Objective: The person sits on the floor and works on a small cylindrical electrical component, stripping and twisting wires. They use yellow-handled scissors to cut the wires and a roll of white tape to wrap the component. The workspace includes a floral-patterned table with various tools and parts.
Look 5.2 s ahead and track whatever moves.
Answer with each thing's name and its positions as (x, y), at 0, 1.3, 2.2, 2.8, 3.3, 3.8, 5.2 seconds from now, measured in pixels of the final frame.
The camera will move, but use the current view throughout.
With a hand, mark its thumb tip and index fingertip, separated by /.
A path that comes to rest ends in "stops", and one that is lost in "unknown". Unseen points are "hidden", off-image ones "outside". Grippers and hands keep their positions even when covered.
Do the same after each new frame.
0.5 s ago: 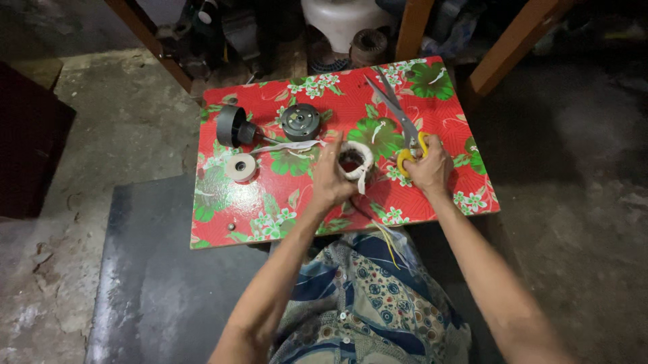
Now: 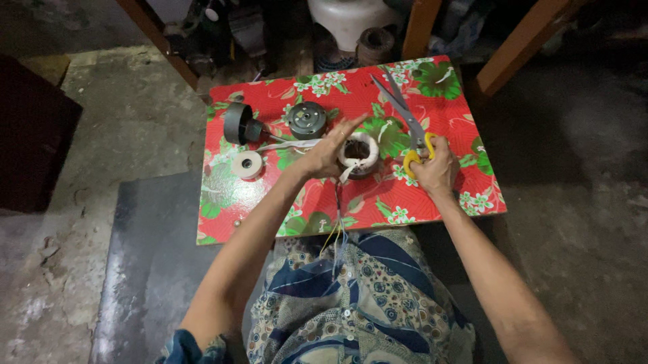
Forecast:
yellow-handled scissors: (415, 128) (397, 131) stops
left hand: (348, 174)/(361, 114) (343, 167)/(338, 172) (353, 174)/(351, 161) (347, 173)/(342, 170) (352, 162)/(353, 165) (340, 178)/(346, 166) (347, 171)/(348, 162)

